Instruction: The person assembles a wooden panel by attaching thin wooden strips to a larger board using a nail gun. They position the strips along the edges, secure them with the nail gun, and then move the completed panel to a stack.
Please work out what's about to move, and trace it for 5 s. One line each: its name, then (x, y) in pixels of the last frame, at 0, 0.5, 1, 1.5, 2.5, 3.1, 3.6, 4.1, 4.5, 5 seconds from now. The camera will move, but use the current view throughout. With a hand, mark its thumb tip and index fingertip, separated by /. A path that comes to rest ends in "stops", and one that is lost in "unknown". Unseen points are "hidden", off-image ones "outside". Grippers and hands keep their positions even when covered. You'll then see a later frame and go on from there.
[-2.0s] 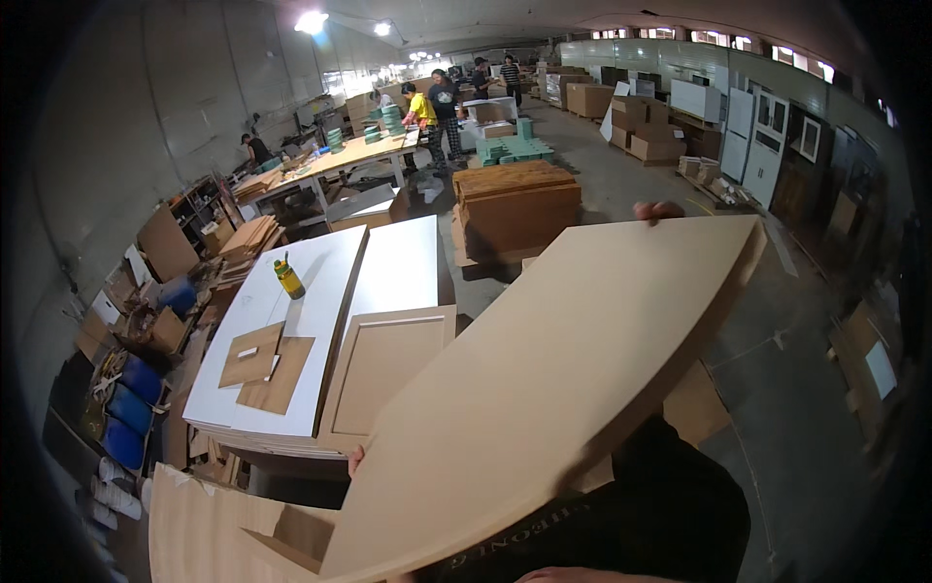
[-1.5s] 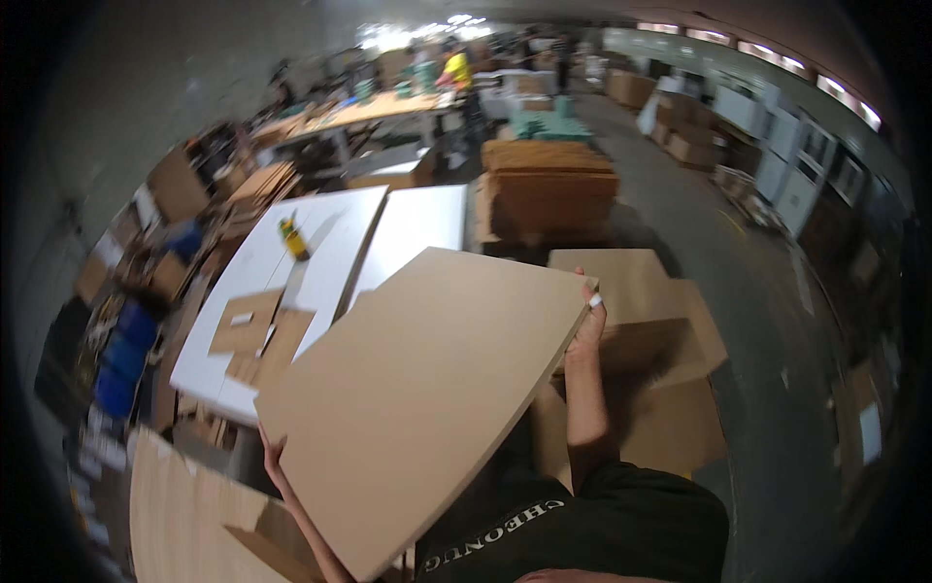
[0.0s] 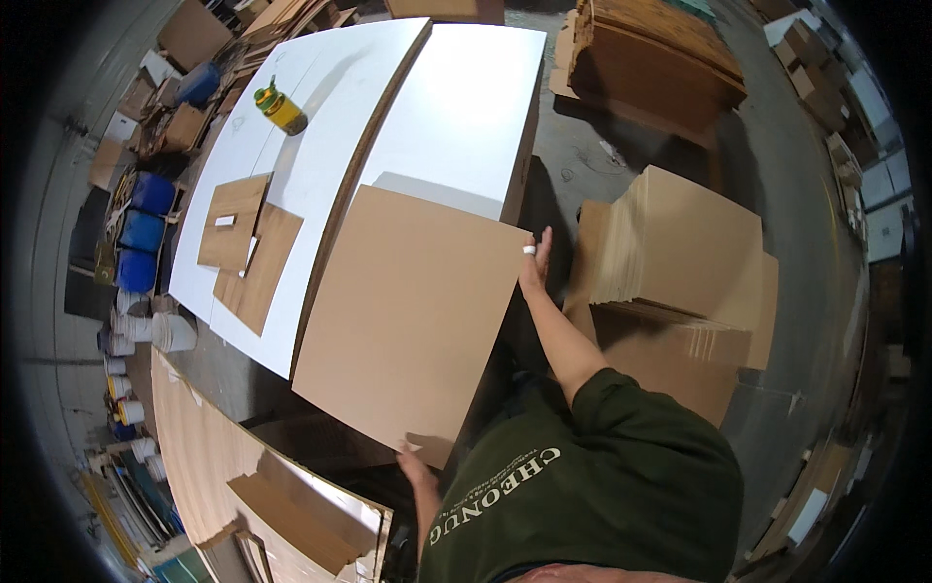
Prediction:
framed wooden panel: (412, 318) (404, 311) (383, 306) (361, 388) stops
claw hammer: hidden hidden hidden outside outside outside (295, 573) (322, 502) hidden hidden
left hand: (393, 440)/(400, 435) (395, 438)/(403, 438) (411, 436)/(416, 433) (472, 456)/(473, 456) (531, 555)/(532, 552) outside outside outside outside outside
right hand: (531, 236)/(548, 229) (524, 228)/(519, 230) (506, 204)/(504, 204) (455, 373)/(450, 353) outside outside (294, 554)/(290, 546) (335, 494)/(325, 478) (256, 495)/(243, 487) outside

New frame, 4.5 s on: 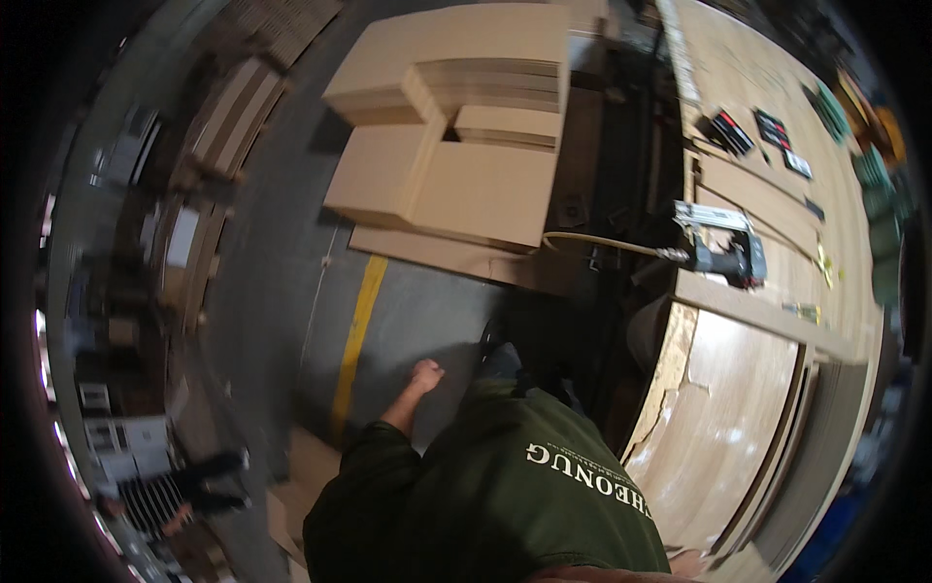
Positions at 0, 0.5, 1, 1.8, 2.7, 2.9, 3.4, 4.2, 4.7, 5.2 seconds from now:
large plain MDF board: (484, 191) (484, 191) (484, 191) (497, 190) (502, 250) (489, 251) (429, 202) (618, 463) (700, 445) (709, 443)
left hand: (441, 369)/(435, 367) (465, 410)/(461, 410) (429, 334)/(430, 338) (472, 160)/(459, 141) (434, 252)/(421, 260) (417, 251)/(407, 262) (370, 224)/(367, 230) (638, 312)/(625, 304) (706, 341)/(731, 319) (691, 367)/(719, 344)
right hand: (701, 551)/(709, 557) (807, 292)/(824, 279) (686, 273)/(704, 258) (528, 229)/(558, 228) (555, 308)/(579, 297) (551, 294)/(570, 303) (499, 250)/(522, 267) (537, 532)/(526, 535) (602, 538)/(597, 556) (695, 529)/(702, 550)

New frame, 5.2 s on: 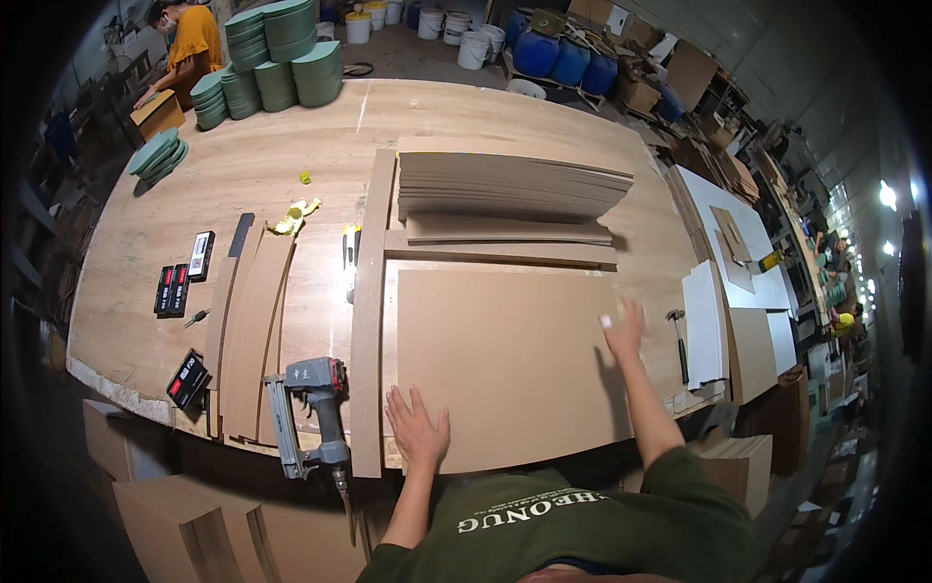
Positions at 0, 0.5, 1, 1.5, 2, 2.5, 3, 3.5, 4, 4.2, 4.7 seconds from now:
thin wooden strip: (517, 149) (487, 158) (490, 287) (489, 277) (470, 279) (463, 278) (464, 279) (465, 275) (466, 275) (467, 274) (484, 278)
left hand: (437, 413)/(406, 389) (434, 417)/(404, 391) (441, 410)/(412, 384) (417, 291)/(397, 285) (420, 292)/(402, 285) (420, 293)/(402, 286) (420, 293)/(400, 285) (417, 293)/(399, 285) (417, 292)/(401, 284) (417, 291)/(401, 284) (370, 358)/(346, 347)
right hand: (593, 314)/(613, 293) (512, 176)/(507, 152) (505, 300)/(502, 274) (454, 298)/(448, 270) (441, 297)/(436, 273) stops

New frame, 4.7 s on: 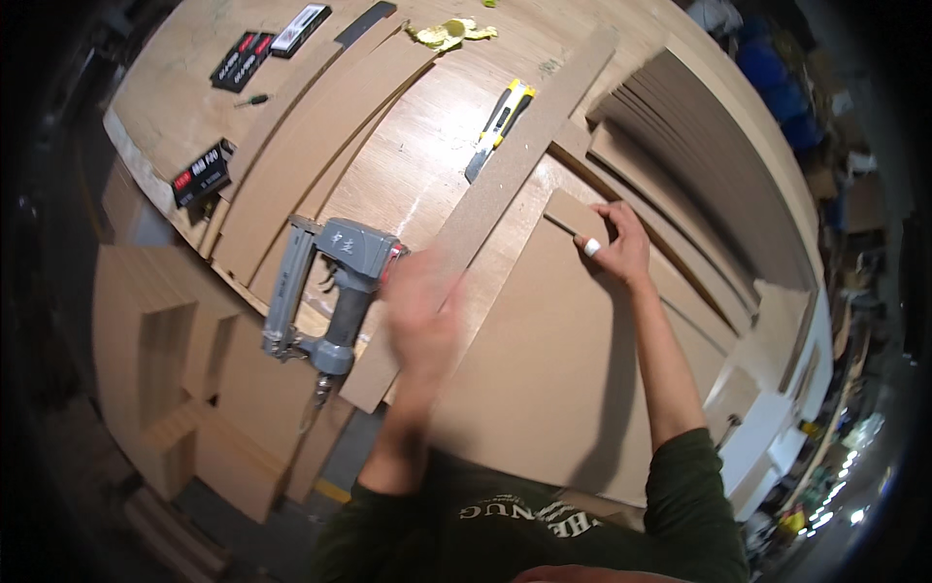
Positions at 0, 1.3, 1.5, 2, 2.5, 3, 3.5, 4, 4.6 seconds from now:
large plain MDF board: (561, 364) (561, 364) (561, 364) (561, 364) (570, 350) (576, 347) (595, 358) (617, 364) (664, 403)
thin wooden strip: (648, 267) (651, 280) (652, 279) (650, 276) (674, 276) stops
gray pneumatic nail gun: (332, 289) (532, 191) (530, 190) (460, 209) (387, 260) (380, 269) stops
left hand: (454, 274)/(430, 241) (547, 194)/(532, 194) (548, 194)/(530, 194) (489, 227)/(462, 222) (419, 311)/(408, 270) (487, 390)/(484, 349) (474, 360)/(477, 322) (461, 361)/(452, 322) (486, 352)/(476, 319)
right hand: (581, 238)/(594, 210) (560, 234)/(570, 205) (558, 233)/(568, 205) (559, 232)/(577, 197) (685, 396)/(707, 397) (666, 392)/(679, 387) (663, 390)/(677, 384) (656, 391)/(672, 384) (700, 325)/(706, 321)

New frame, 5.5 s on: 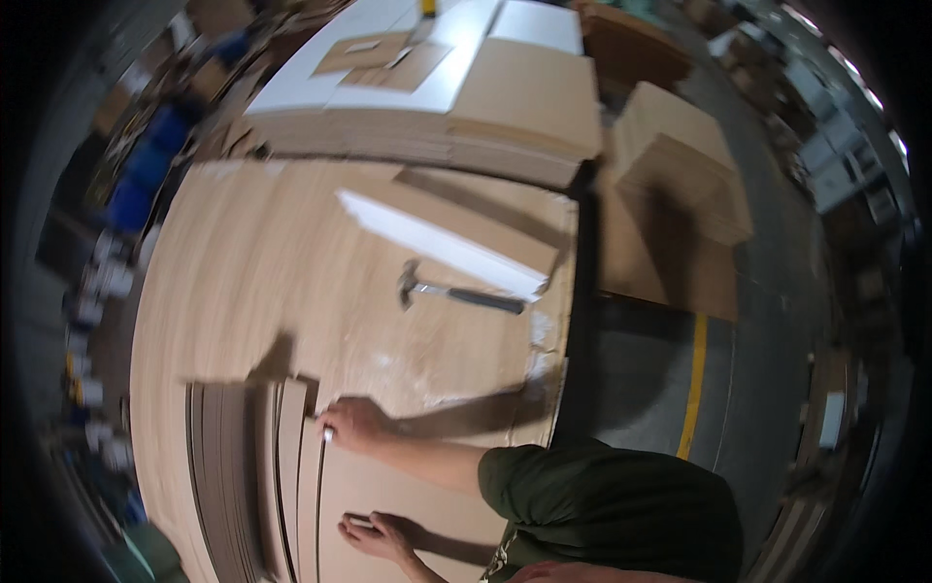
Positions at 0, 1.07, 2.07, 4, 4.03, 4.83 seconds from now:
thin wooden strip: (309, 503) (305, 454) (308, 486) (307, 502) (306, 502) (313, 484)
gray pneumatic nail gun: outside outside outside outside outside (296, 487)
left hand: (370, 514)/(343, 518) (313, 475)/(298, 469) (322, 498)/(302, 493) outside outside (299, 478)/(298, 474)
right hand: (328, 430)/(327, 427) (520, 485)/(474, 455) (515, 488)/(475, 447) (328, 417)/(327, 410) (328, 416)/(327, 409) (329, 423)/(327, 419)

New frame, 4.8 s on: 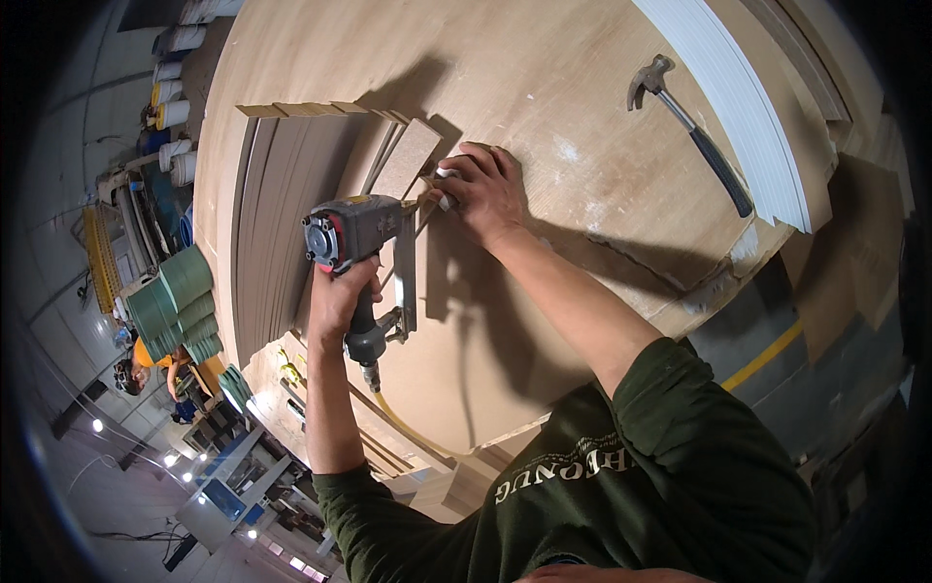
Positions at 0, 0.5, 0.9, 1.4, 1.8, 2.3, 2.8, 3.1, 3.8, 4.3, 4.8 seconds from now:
thin wooden strip: (386, 255) (388, 254) (384, 257) (377, 263) stops
gray pneumatic nail gun: (364, 265) (362, 270) (360, 271) (341, 329) (345, 326) (344, 329) (343, 333) (316, 368) (333, 364) (317, 395) (326, 387)
left hand: (373, 261)/(375, 252) (372, 266)/(373, 256) (373, 264)/(375, 256) (347, 319)/(348, 309) (354, 310)/(356, 306) (352, 314)/(355, 308) (349, 318)/(352, 311) (320, 352)/(322, 342) (335, 348)/(338, 344) (313, 380)/(316, 374) (324, 376)/(325, 370)

